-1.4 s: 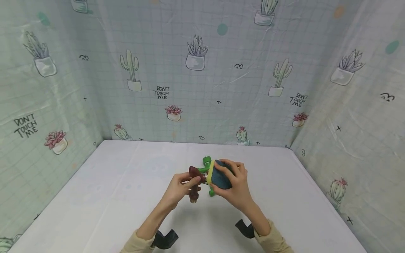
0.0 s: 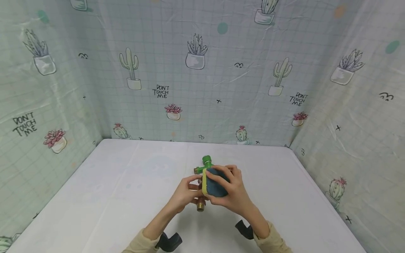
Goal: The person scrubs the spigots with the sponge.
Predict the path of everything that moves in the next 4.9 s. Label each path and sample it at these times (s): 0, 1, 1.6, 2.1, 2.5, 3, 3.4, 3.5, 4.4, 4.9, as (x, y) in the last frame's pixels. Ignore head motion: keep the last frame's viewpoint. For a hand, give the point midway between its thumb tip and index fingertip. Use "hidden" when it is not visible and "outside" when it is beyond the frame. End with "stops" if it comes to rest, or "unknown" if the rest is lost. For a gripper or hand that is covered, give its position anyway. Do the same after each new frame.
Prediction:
brown spigot: (201, 201) (199, 197) (197, 195) (197, 185) (197, 183) (195, 176) (196, 181) (195, 182) (189, 183) (191, 183)
yellow and blue sponge: (215, 183) (215, 175) (211, 177) (222, 173) (219, 174) (212, 187) (211, 185) (211, 185) (215, 186) (219, 174)
left hand: (206, 186) (203, 188) (199, 186) (198, 181) (195, 175) (188, 172) (191, 181) (190, 181) (187, 179) (187, 179)
right hand: (205, 185) (207, 174) (202, 176) (215, 171) (211, 172) (203, 186) (202, 186) (203, 186) (206, 187) (211, 172)

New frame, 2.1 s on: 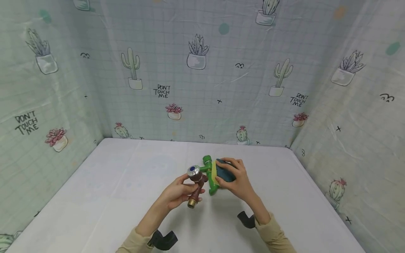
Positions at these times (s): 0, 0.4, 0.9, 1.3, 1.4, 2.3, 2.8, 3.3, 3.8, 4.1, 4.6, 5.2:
brown spigot: (198, 184) (198, 183) (195, 176) (196, 180) (196, 181) (190, 183) (191, 182) (188, 179) (188, 180) (191, 181) (202, 194) (206, 198)
yellow and blue sponge: (223, 173) (219, 174) (213, 186) (212, 185) (211, 185) (215, 186) (219, 174) (217, 182) (222, 181) (221, 181) (218, 177) (217, 176)
left hand: (199, 180) (195, 174) (189, 172) (191, 181) (191, 181) (188, 179) (188, 178) (182, 176) (183, 178) (189, 180) (203, 188) (205, 193)
right hand: (215, 171) (212, 172) (204, 186) (203, 186) (203, 186) (207, 187) (211, 172) (207, 187) (213, 183) (212, 181) (209, 179) (209, 179)

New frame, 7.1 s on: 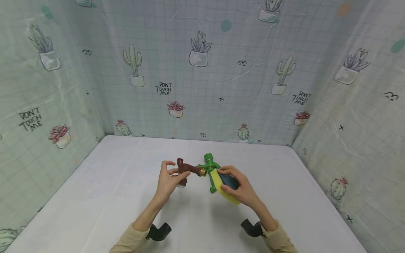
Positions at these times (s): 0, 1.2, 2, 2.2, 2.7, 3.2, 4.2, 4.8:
brown spigot: (188, 169) (174, 173) (178, 175) stops
yellow and blue sponge: (225, 184) (229, 183) (230, 182) (231, 182) (233, 183) (243, 184) (250, 185) (248, 186)
green spigot: (213, 185) (213, 185) (213, 185) (213, 185) (213, 185) (213, 185) (221, 182) (222, 179)
left hand: (181, 169) (171, 158) (179, 162) (180, 161) (179, 161) (191, 162) (217, 191) (218, 190)

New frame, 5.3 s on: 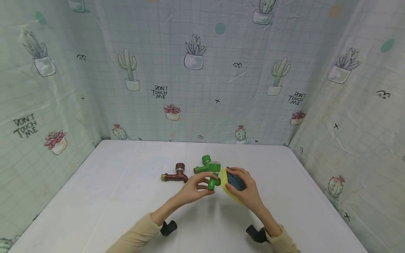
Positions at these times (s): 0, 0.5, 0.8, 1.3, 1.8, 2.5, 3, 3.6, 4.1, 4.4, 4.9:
yellow and blue sponge: (234, 183) (224, 184) (220, 183) (214, 188) (221, 176) (214, 191) (221, 183) (222, 184) (222, 186) (220, 184) (221, 175)
green spigot: (213, 178) (209, 183) (207, 182) (201, 179) (205, 192) (201, 191) (202, 190) (202, 191) (203, 187) (205, 189) (207, 190)
left hand: (215, 186) (203, 172) (200, 176) (198, 174) (200, 180) (197, 181) (194, 179) (195, 182) (198, 186) (204, 193) (206, 194)
right hand: (225, 179) (216, 184) (212, 184) (204, 188) (213, 177) (205, 191) (211, 184) (212, 188) (213, 188) (210, 185) (212, 176)

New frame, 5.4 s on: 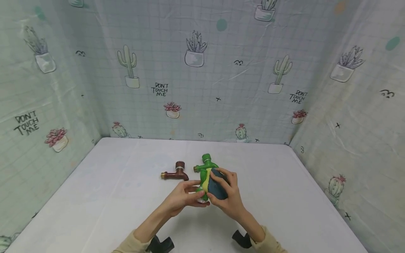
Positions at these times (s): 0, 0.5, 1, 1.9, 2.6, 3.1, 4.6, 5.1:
yellow and blue sponge: (216, 184) (217, 176) (221, 184) (222, 181) (217, 186) (228, 181) (222, 193) (229, 182)
green spigot: (203, 184) (206, 193) (201, 187) (201, 187) (199, 189) (200, 191) (194, 182) (198, 186)
left hand: (204, 188) (206, 196) (198, 190) (199, 191) (199, 188) (198, 189) (188, 175) (196, 182)
right hand: (207, 183) (207, 177) (211, 186) (213, 183) (205, 190) (218, 184) (215, 200) (221, 185)

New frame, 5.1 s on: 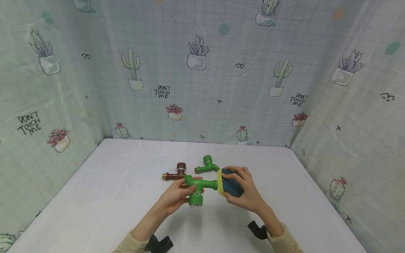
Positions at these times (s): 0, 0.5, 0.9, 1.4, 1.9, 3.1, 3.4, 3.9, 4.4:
yellow and blue sponge: (230, 183) (232, 179) (232, 180) (221, 179) (224, 179) (224, 182) (220, 186) (213, 187) (212, 196)
green spigot: (199, 186) (200, 187) (199, 184) (208, 198) (208, 207) (199, 191) (200, 192) (202, 198) (198, 195)
left hand: (197, 182) (199, 186) (193, 178) (208, 192) (209, 201) (198, 184) (201, 187) (202, 188) (199, 184)
right hand: (222, 185) (223, 176) (224, 178) (213, 182) (216, 179) (214, 179) (210, 185) (206, 189) (204, 202)

